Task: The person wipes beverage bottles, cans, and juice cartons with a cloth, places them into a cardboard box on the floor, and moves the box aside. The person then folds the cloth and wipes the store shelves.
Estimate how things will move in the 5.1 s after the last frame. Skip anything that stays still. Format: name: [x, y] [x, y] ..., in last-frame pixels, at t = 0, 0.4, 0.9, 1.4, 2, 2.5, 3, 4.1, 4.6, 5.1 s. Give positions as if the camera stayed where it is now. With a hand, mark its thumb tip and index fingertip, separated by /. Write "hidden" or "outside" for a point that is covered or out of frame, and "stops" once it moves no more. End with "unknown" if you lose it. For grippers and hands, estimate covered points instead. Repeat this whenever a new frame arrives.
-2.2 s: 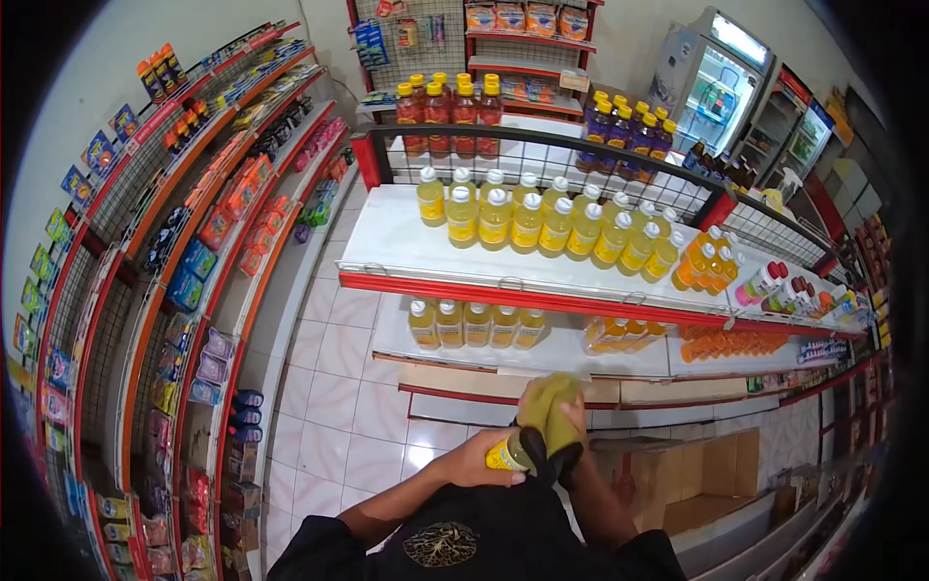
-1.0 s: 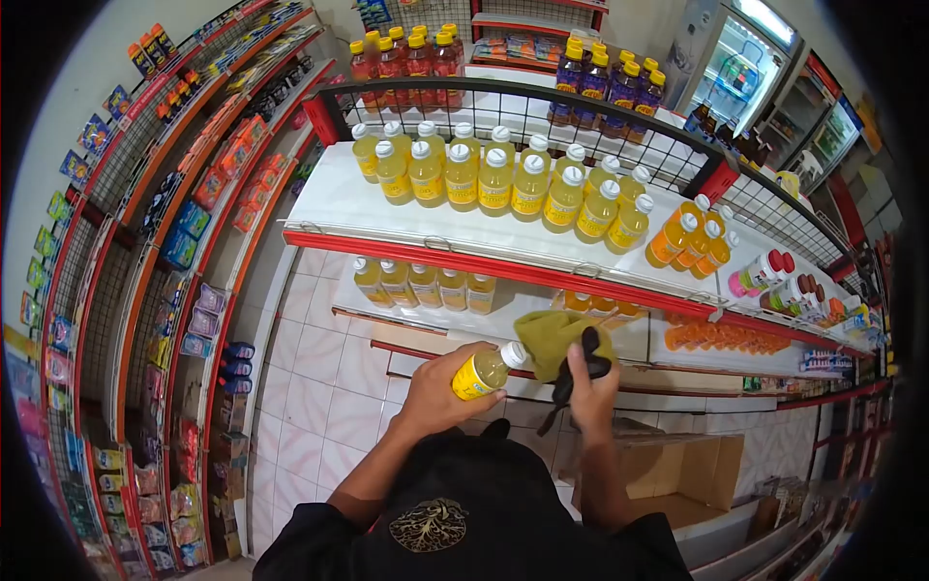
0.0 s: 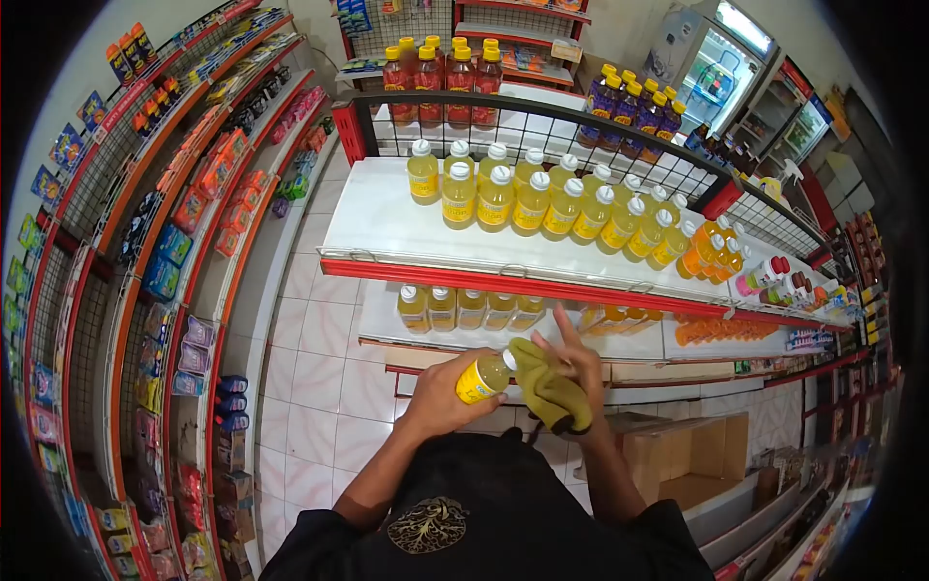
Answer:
yellow drink bottle with white cap: [483, 378] [463, 385] [447, 413] [449, 363] [427, 370] [425, 367] [417, 348] stops
olive green and black cloth: [550, 386] [515, 374] [495, 370] [447, 396] [447, 424] [446, 412] [421, 413] [424, 390] [436, 394] [423, 409]
left hand: [502, 397]/[490, 355] [476, 409]/[474, 375] [428, 407]/[469, 428] [431, 362]/[453, 348] [423, 388]/[434, 350] [404, 356]/[424, 336] [396, 339]/[424, 337] [392, 337]/[431, 341] [410, 346]/[432, 337] [402, 345]/[435, 339]
right hand: [536, 397]/[549, 361] [484, 386]/[493, 355] [468, 398]/[460, 366] [447, 389]/[448, 365] [442, 396]/[443, 369] [428, 394]/[429, 361] [415, 412]/[412, 382] [413, 387]/[425, 351] [423, 384]/[436, 350] [416, 408]/[421, 376]

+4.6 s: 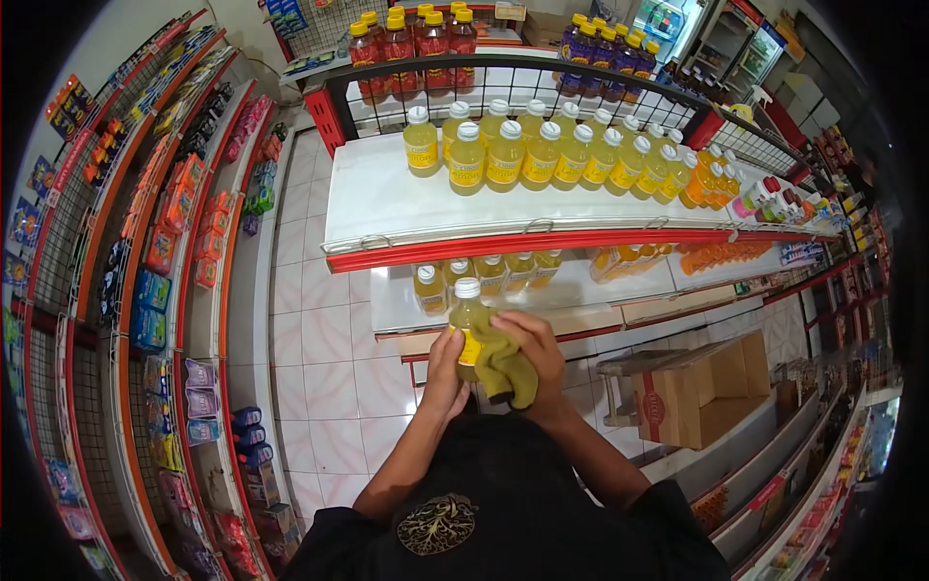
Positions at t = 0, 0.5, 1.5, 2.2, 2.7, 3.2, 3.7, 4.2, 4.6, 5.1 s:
yellow drink bottle with white cap: [469, 331] [462, 330] [483, 328] [468, 319] [487, 331] [492, 340] [462, 320] [463, 319] [450, 318] [450, 318]
olive green and black cloth: [505, 370] [489, 390] hidden [495, 376] [517, 356] [528, 369] [498, 389] [496, 370] [496, 379] [512, 372]
left hand: [454, 328]/[471, 313] [442, 328]/[473, 314] [452, 315]/[496, 318] [444, 313]/[485, 312] [461, 319]/[494, 319] [463, 318]/[500, 315] [450, 319]/[473, 307] [442, 308]/[479, 305] [428, 306]/[459, 300] [438, 309]/[448, 292]
right hand: [487, 364]/[496, 323] [478, 391]/[481, 356] unknown

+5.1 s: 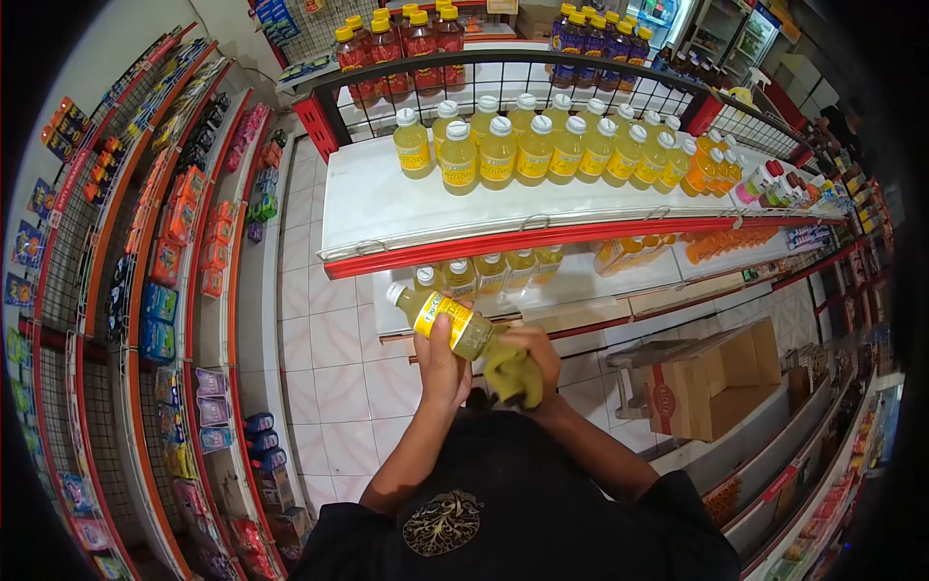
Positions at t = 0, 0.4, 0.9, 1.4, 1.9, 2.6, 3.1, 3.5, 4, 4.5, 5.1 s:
yellow drink bottle with white cap: [447, 321] [426, 269] [405, 183] [414, 174] [417, 168] stops
olive green and black cloth: [511, 373] [486, 388] [522, 374] [517, 387] [520, 397] [530, 392] [534, 387] [507, 382] [513, 357] [526, 381] [589, 389]
left hand: [434, 312]/[444, 295] [453, 273]/[429, 240] [424, 199]/[403, 174] [421, 196]/[399, 162] [418, 188]/[394, 167] [415, 186]/[391, 170] [395, 196]/[382, 188] [507, 386]/[499, 366] [496, 350]/[487, 343] [510, 368]/[510, 360] [593, 380]/[594, 372]
right hand: [485, 371]/[496, 347] [479, 401]/[475, 376] [514, 384]/[517, 366] [518, 401]/[516, 379] [520, 407]/[519, 391] [527, 401]/[538, 385] [529, 395]/[538, 382] [519, 379]/[516, 365] [535, 357]/[526, 350] [560, 361]/[531, 366] [596, 388]/[583, 385]

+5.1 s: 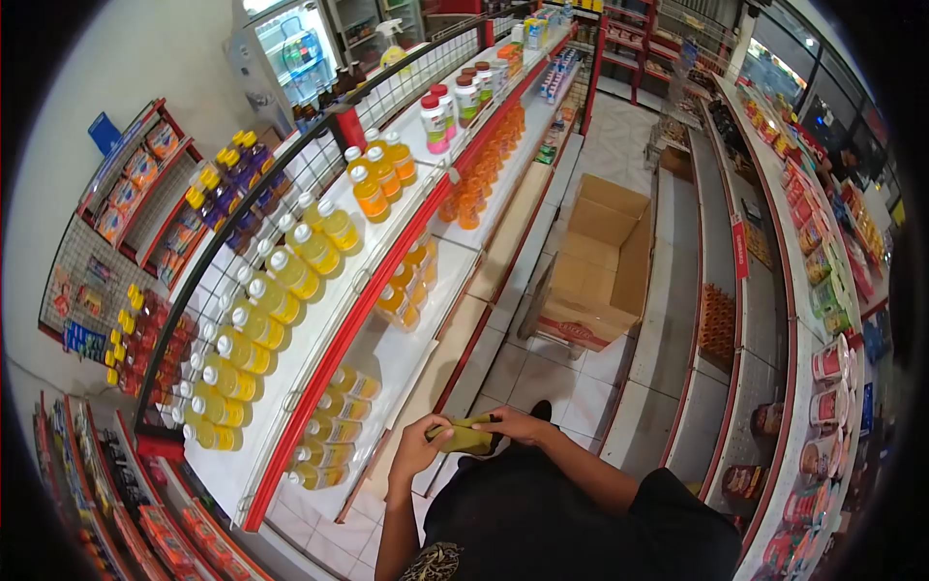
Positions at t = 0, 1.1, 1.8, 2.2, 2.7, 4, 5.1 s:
olive green and black cloth: [466, 436] [588, 327] [579, 297] [561, 272] [560, 285] [580, 303] [597, 299]
open cardboard box: [597, 264] [597, 264] [597, 264] [597, 264] [597, 264] [599, 254] [607, 240]
left hand: [454, 434]/[451, 427] [579, 309]/[575, 306] [572, 286]/[567, 284] [559, 270]/[549, 252] [546, 291]/[536, 288] [580, 301]/[574, 300] [589, 292]/[578, 294]
right hand: [472, 427]/[468, 429] [604, 316]/[597, 312] [595, 293]/[601, 292] [574, 279]/[583, 278] [588, 268]/[589, 269] [607, 308]/[606, 317] [639, 287]/[651, 276]

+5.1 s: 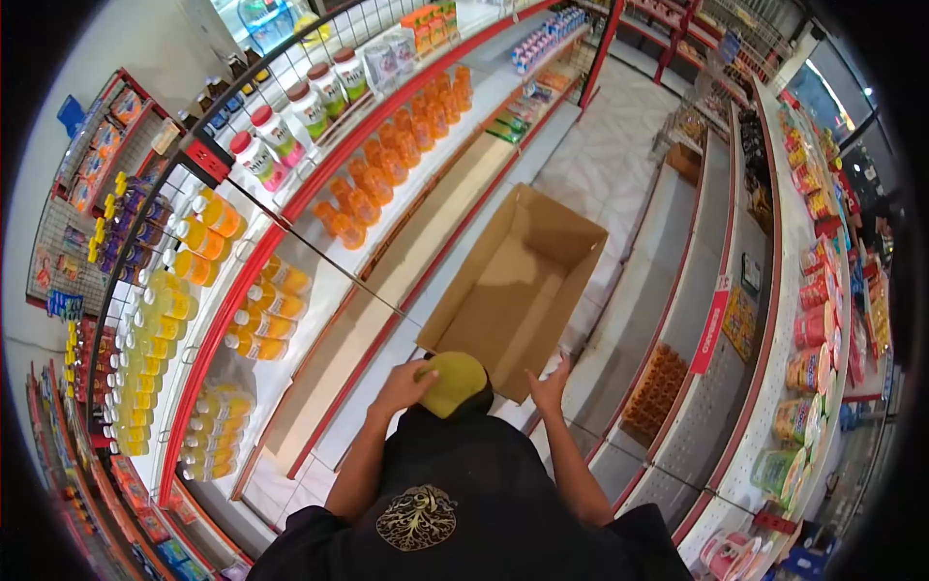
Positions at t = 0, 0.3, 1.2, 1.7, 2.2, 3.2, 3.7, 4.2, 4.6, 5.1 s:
olive green and black cloth: [454, 383] [435, 377] [423, 298] [455, 256] [477, 240] [472, 254] [434, 281] [410, 291] [413, 288] [290, 230]
open cardboard box: [514, 290] [539, 286] [614, 246] [623, 194] [617, 162] [583, 177] [582, 168] stops
white and pink milk bottle with red cap: [258, 161] [258, 161] [258, 161] [258, 161] [258, 161] [258, 161] [258, 161] [258, 161] [246, 161] [431, 181]
left hand: [441, 377]/[435, 369] [409, 352]/[406, 358] [420, 280]/[418, 282] [454, 234]/[451, 238] [477, 216]/[472, 224] [465, 235]/[461, 240] [414, 250]/[415, 253] [384, 274]/[382, 279] [390, 281]/[386, 286] [233, 202]/[227, 208]
right hand: [538, 362]/[559, 352] [571, 371]/[569, 366] [646, 354]/[645, 347] [649, 279]/[647, 272] [660, 221]/[656, 221] [616, 222]/[624, 226] [426, 257]/[417, 244] [260, 158]/[245, 135] [241, 164]/[232, 138] [425, 163]/[414, 143]

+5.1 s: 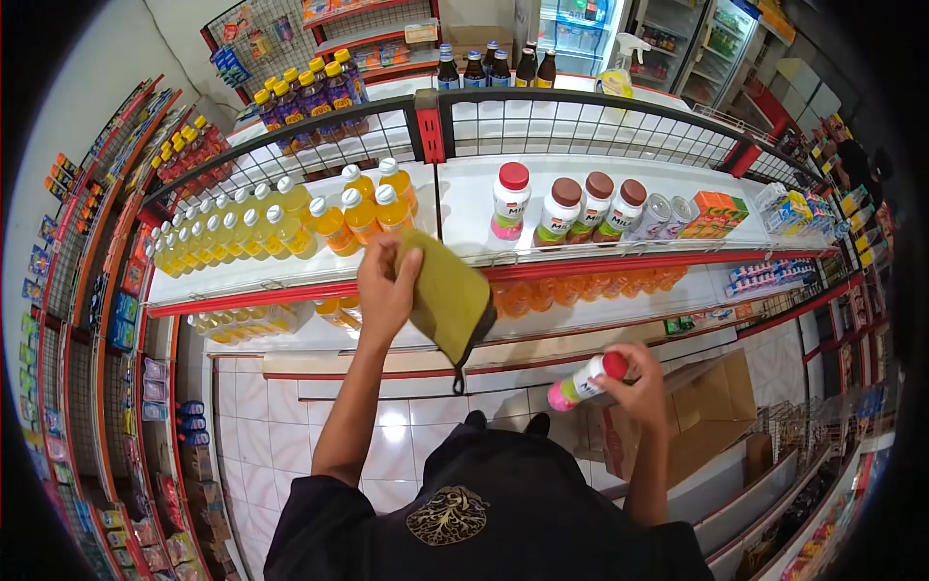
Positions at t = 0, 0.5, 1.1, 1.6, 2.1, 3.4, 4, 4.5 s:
olive green and black cloth: [447, 301] [472, 269] [458, 266] stops
white and pink milk bottle with red cap: [585, 382] [565, 414] [587, 424] [692, 415] [658, 415] [657, 403] stops
white and pink milk bottle with red cap: [509, 200] [509, 200] [464, 178] [570, 367] [638, 437] [667, 417] [641, 415] hidden
left hand: [419, 249]/[410, 243] [470, 239]/[455, 215] [475, 177]/[452, 148] [582, 379]/[588, 344] [653, 451]/[662, 426] [652, 416]/[654, 397] [595, 439]/[586, 425] [600, 345]/[595, 334]
right hand: [595, 383]/[606, 355] [566, 418]/[578, 399] [593, 423]/[609, 407] [692, 414]/[703, 414] [659, 418]/[660, 413] [668, 417]/[676, 413] [648, 413]/[645, 410] [671, 398]/[682, 394]

